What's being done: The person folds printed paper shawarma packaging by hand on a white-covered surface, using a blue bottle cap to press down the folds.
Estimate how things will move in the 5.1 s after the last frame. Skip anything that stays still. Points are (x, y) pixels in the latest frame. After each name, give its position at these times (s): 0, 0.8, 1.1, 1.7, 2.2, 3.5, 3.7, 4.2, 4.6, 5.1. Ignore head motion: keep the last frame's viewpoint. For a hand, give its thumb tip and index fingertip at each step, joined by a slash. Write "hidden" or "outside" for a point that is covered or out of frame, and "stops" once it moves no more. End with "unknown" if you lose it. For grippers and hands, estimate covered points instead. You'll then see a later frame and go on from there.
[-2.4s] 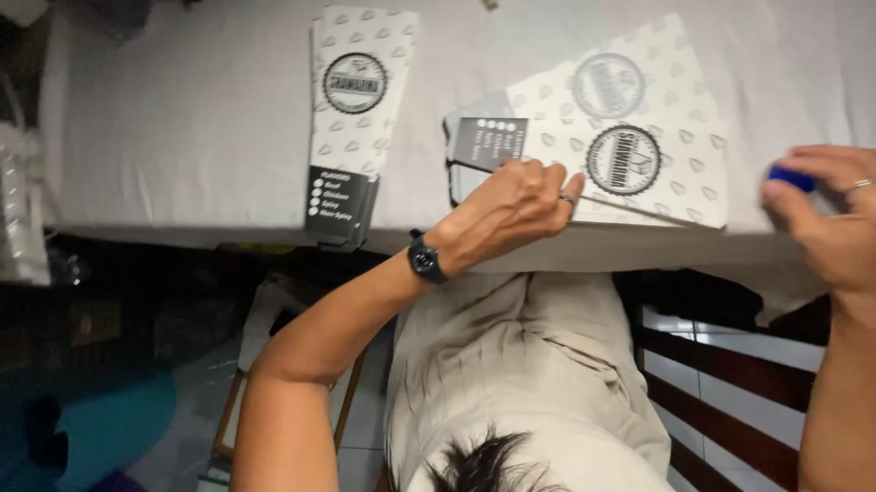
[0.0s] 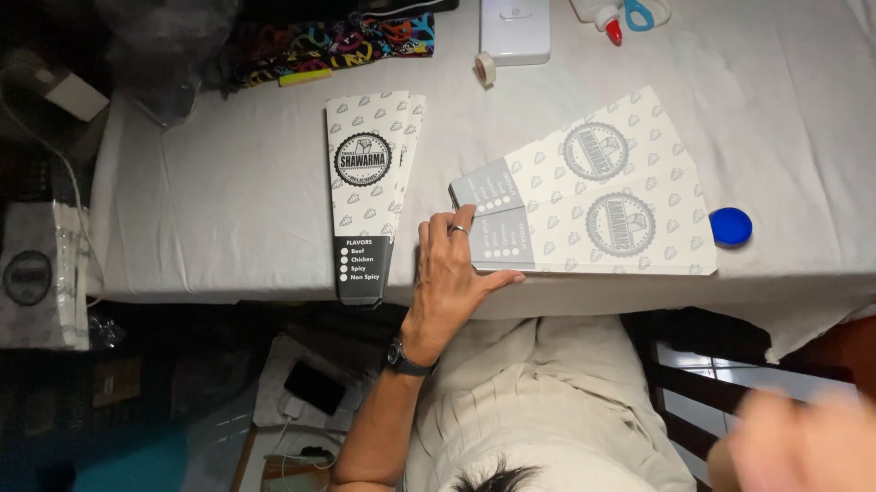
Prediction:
left hand: (520, 277)/(471, 206) (509, 273)/(475, 225) (503, 270)/(476, 236) (502, 271)/(477, 237) (501, 266)/(477, 236) (504, 271)/(477, 235) (505, 271)/(477, 235) (507, 269)/(477, 235) (507, 269)/(477, 234) (503, 259)/(476, 234)
right hand: (739, 404)/(816, 436) (670, 278)/(695, 241) (632, 277)/(649, 244) (578, 268)/(575, 257) (578, 263)/(575, 252) (572, 258)/(580, 250) (573, 255)/(580, 249) (577, 244)/(583, 251) (574, 244)/(583, 252) (567, 257)/(575, 250)

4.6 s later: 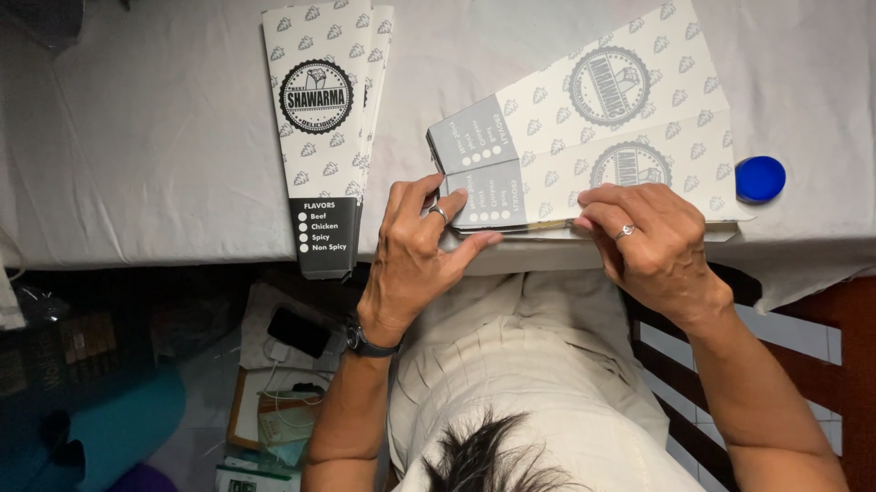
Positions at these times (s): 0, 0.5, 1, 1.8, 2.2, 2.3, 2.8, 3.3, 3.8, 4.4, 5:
left hand: (497, 237)/(461, 195) (492, 225)/(460, 195) (492, 226)/(480, 219) (477, 228)/(465, 229) (473, 216)/(461, 224) (472, 214)/(461, 224) (477, 209)/(459, 221) (488, 233)/(502, 226) (478, 245)/(534, 225) (483, 246)/(573, 221) (481, 243)/(582, 221)
right hand: (577, 212)/(586, 218) (567, 227)/(577, 217) (574, 209)/(579, 217) (544, 222)/(546, 230) (545, 221)/(546, 226) (542, 221)/(542, 220) (541, 222)/(542, 217) (540, 221)/(542, 215) (602, 223)/(612, 219) (602, 221)/(617, 216) (637, 218)/(645, 216)

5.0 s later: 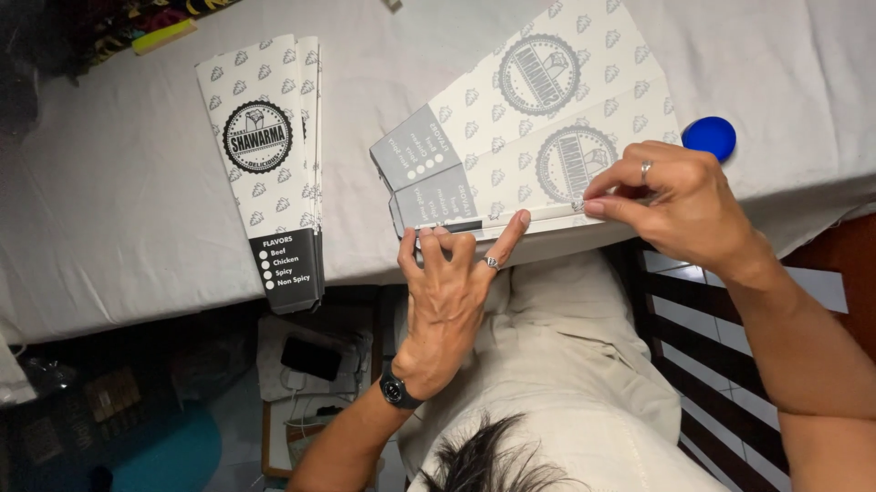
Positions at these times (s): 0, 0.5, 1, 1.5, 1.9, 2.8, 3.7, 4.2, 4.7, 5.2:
blue bottle cap: (708, 139) (708, 139) (708, 139) (708, 139) (669, 148) (667, 187) (497, 233) (457, 229) (506, 223) (490, 234)
left hand: (435, 253)/(524, 216) (428, 260)/(518, 213) (422, 263)/(519, 219) (437, 266)/(518, 217) (432, 257)/(517, 216) (433, 261)/(516, 217) (488, 258)/(470, 221) (495, 260)/(474, 219) (524, 236)/(509, 221) (510, 235)/(494, 221)
right hand: (584, 203)/(590, 200) (608, 202)/(632, 199) (617, 195)/(630, 195) (688, 180)/(689, 167) (645, 176)/(664, 156) (654, 202)/(655, 186) (493, 245)/(494, 230) (459, 251)/(457, 182) (535, 236)/(532, 216) (537, 232)/(532, 214)

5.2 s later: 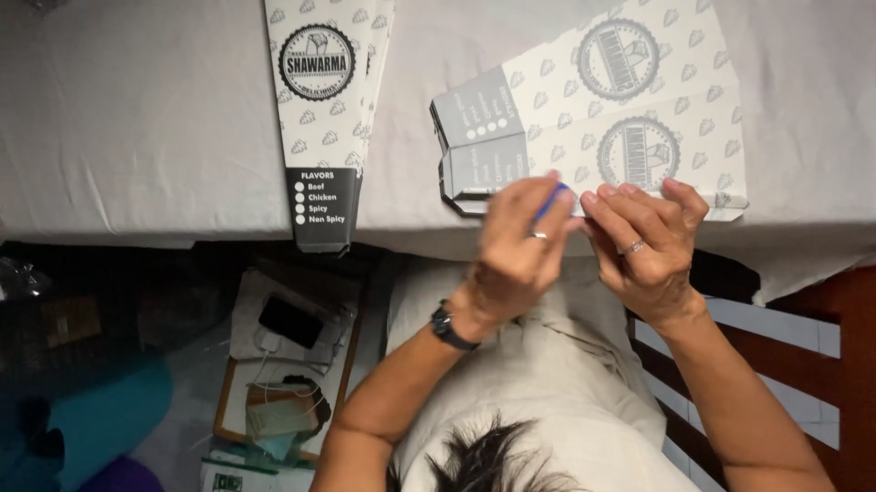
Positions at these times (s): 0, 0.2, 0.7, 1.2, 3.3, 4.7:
blue bottle cap: (552, 201) (464, 184) (452, 172) (404, 166) stops
printed paper shawarma wrapper: (601, 115) (602, 109) (600, 112) (600, 113) (701, 24) (598, 106)
left hand: (568, 207)/(558, 188) (491, 195)/(486, 184) (478, 179)/(468, 168) (482, 192)/(484, 191) (522, 211)/(530, 194) (559, 217)/(532, 171)
right hand: (583, 214)/(586, 193) (585, 213)/(584, 194) (583, 218)/(583, 195) (589, 204)/(586, 195) (735, 102)/(736, 115) (600, 18)/(601, 20)

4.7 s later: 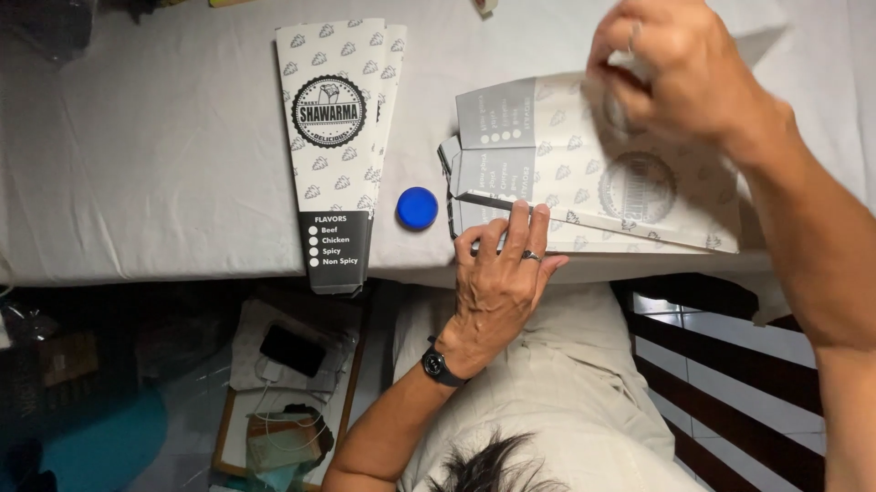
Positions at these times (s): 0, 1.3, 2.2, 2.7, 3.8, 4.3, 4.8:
printed paper shawarma wrapper: (602, 150) (608, 188) (618, 185) stops
left hand: (568, 253)/(541, 211) (511, 196)/(512, 206) (500, 191)/(511, 203) (500, 190)/(510, 208) (528, 202)/(550, 208) (547, 201)/(530, 230) (549, 216)/(571, 217)
right hand: (601, 69)/(602, 72) (596, 222)/(596, 226) (709, 234)/(686, 232) (693, 240)/(700, 239) (690, 236)/(697, 244) (671, 237)/(688, 239) (699, 228)/(633, 229)

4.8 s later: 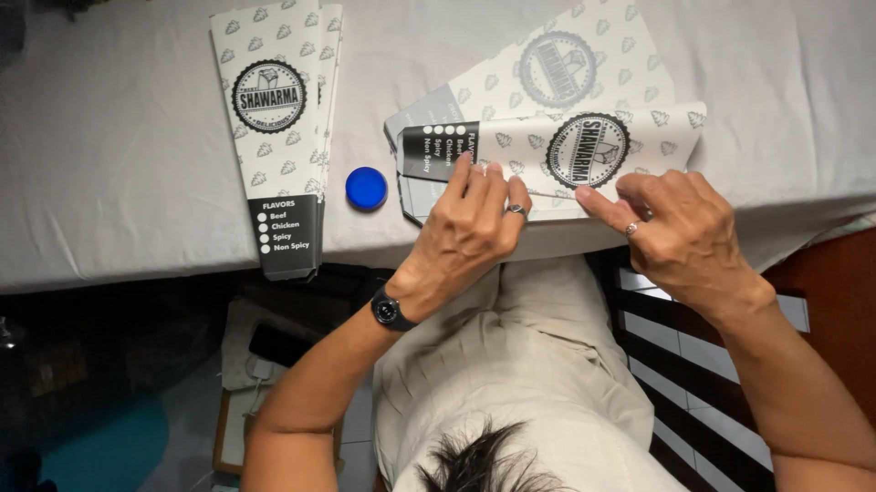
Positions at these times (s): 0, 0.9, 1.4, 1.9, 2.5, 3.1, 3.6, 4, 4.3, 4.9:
blue bottle cap: (365, 189) (365, 189) (361, 188) (482, 130) (633, 106) (416, 135) (506, 116) (550, 111) (568, 106) (716, 93)
left hand: (493, 184)/(514, 183) (554, 252)/(559, 182) (517, 244)/(531, 224) (492, 234)/(543, 203) (486, 217)/(553, 184) (505, 229)/(553, 194) (488, 227)/(556, 186) (482, 227)/(556, 188) (478, 229)/(559, 187) (468, 221)/(558, 183)
right hand: (646, 186)/(578, 191) (653, 207)/(584, 191) (382, 226)/(358, 209) (481, 161)/(473, 139) (623, 132)/(620, 108) (434, 155)/(429, 144) (517, 140)/(502, 124) (553, 146)/(541, 129) (568, 143)/(562, 124) (680, 118)/(687, 101)

